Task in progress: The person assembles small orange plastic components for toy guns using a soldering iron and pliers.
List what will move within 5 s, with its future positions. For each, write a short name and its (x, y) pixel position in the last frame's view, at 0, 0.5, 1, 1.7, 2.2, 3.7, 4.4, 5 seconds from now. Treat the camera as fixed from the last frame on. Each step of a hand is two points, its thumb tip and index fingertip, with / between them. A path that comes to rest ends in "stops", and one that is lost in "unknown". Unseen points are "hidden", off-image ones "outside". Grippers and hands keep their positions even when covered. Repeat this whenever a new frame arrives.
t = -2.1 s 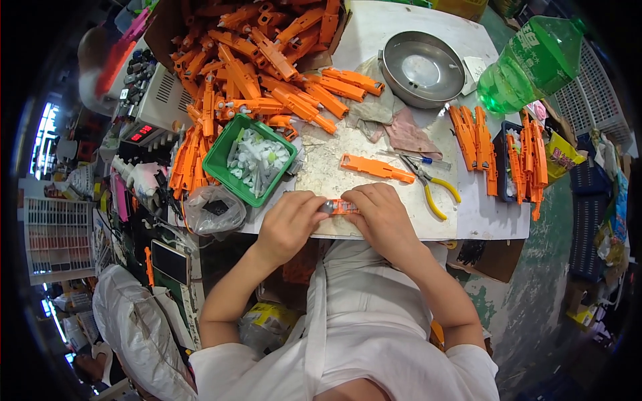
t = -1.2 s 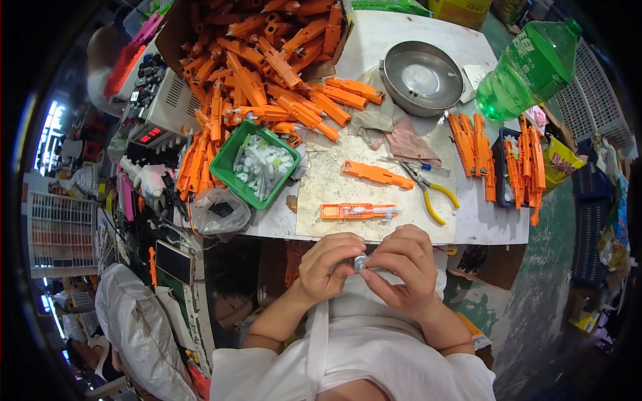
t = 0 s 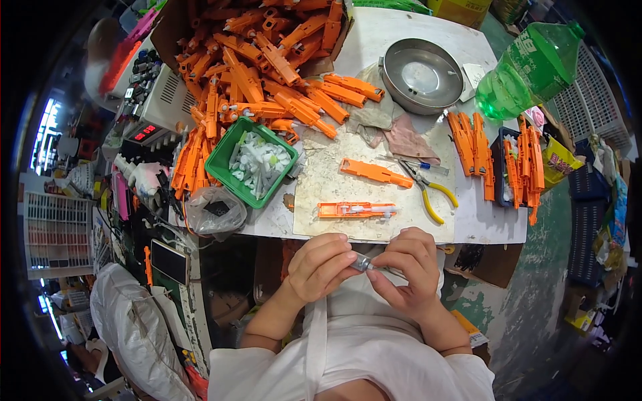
small silver motor: (361, 263) (366, 261) (357, 248) (329, 213) (332, 213) hidden hidden (328, 210)
small white plastic gear: hidden hidden hidden hidden hidden (354, 222) (362, 220) (372, 265)
left hand: (359, 268)/(352, 252) (361, 267)/(359, 251) (348, 258)/(350, 240) (324, 227)/(325, 207) (326, 232)/(332, 205) (342, 228)/(338, 220) (356, 228)/(350, 225) (358, 269)/(364, 270)
right hand: (367, 272)/(374, 263) (371, 260)/(377, 261) (363, 249)/(370, 246) (400, 221)/(405, 211) (403, 224)/(408, 215) (362, 230)/(368, 206) (378, 227)/(382, 216) (374, 268)/(376, 261)

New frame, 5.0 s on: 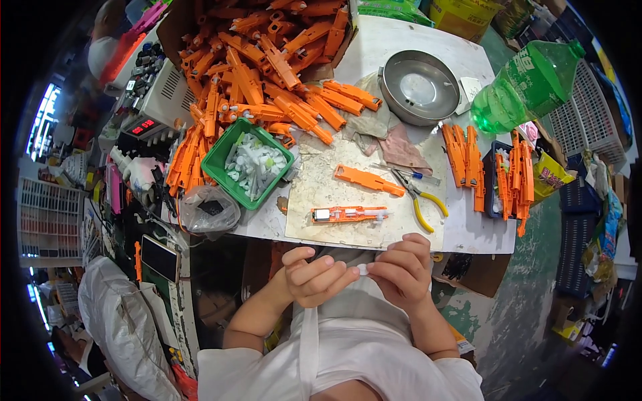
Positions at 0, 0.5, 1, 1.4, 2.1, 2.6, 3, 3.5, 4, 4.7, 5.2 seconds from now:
open orange toy gun housing: (350, 214) (350, 214) (350, 214) (350, 214) (350, 214) (350, 214) (350, 214) (350, 214) (346, 215) (331, 225) (331, 225)
small white plastic gear: (362, 270) (369, 287) (371, 286) (368, 290) (361, 283) (356, 276) (355, 274) (333, 254) (336, 253) hidden hidden
thin metal axle pin: hidden hidden hidden hidden hidden hidden hidden hidden hidden (405, 248) (439, 269)
left hand: (348, 273)/(354, 274) (368, 303)/(367, 274) (367, 296)/(364, 279) (366, 295)/(364, 285) (363, 296)/(362, 275) (358, 285)/(356, 269) (357, 286)/(354, 265) (337, 264)/(330, 247) (338, 262)/(332, 247) (359, 248)/(356, 234) (492, 150)/(494, 136)
right hand: (364, 273)/(367, 266) (371, 285)/(371, 291) (368, 290)/(373, 287) (361, 294)/(371, 284) (356, 289)/(364, 280) (352, 283)/(360, 274) (353, 280)/(361, 274) (362, 232)/(363, 223) (364, 231)/(359, 219) (394, 249)/(405, 247) (437, 272)/(445, 275)

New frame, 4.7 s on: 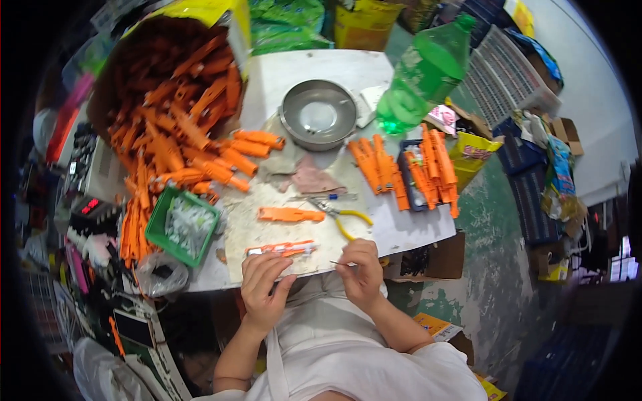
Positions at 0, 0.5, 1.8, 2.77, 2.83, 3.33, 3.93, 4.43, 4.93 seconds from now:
thin metal axle pin: (339, 264) (381, 273) hidden hidden hidden hidden hidden hidden (301, 279)
left hand: (296, 275)/(289, 264) (405, 148)/(404, 134) (179, 225)/(172, 222) (207, 221)/(203, 219) (209, 220)/(203, 219) (209, 218)/(205, 218) (208, 217)/(204, 216) (203, 218)/(201, 215) (288, 275)/(281, 277)
right hand: (330, 268)/(338, 263) (380, 276)/(388, 276) (318, 293)/(325, 289) (320, 290)/(326, 286) (320, 290)/(326, 286) (321, 291)/(327, 287) (322, 293)/(327, 289) (323, 292)/(328, 288) (299, 281)/(309, 273)

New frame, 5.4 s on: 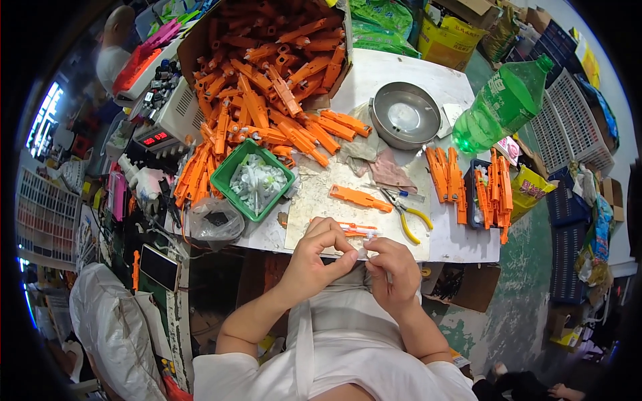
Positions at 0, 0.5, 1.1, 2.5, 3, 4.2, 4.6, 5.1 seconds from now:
open orange toy gun housing: (353, 230) (353, 230) hidden (341, 235) (340, 236) (348, 218) (351, 211) (342, 209)
small white plastic gear: (361, 255) (366, 251) hidden (330, 234) (331, 232) hidden hidden hidden
right hand: (363, 260)/(373, 257) (368, 256)/(376, 251) (365, 237)/(363, 235) (344, 239)/(345, 230) (344, 240)/(344, 228) (368, 236)/(370, 223) (380, 246)/(384, 227) (342, 227)/(341, 210)

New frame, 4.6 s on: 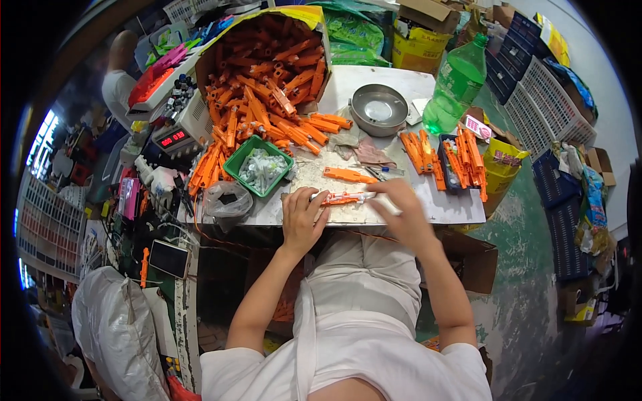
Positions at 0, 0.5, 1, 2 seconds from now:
left hand: (325, 212)/(324, 195) (326, 211)/(330, 198) (330, 211)/(330, 201) (322, 227)/(325, 212)
right hand: (369, 204)/(369, 188) (336, 206)/(335, 192) (337, 212)/(336, 200) unknown

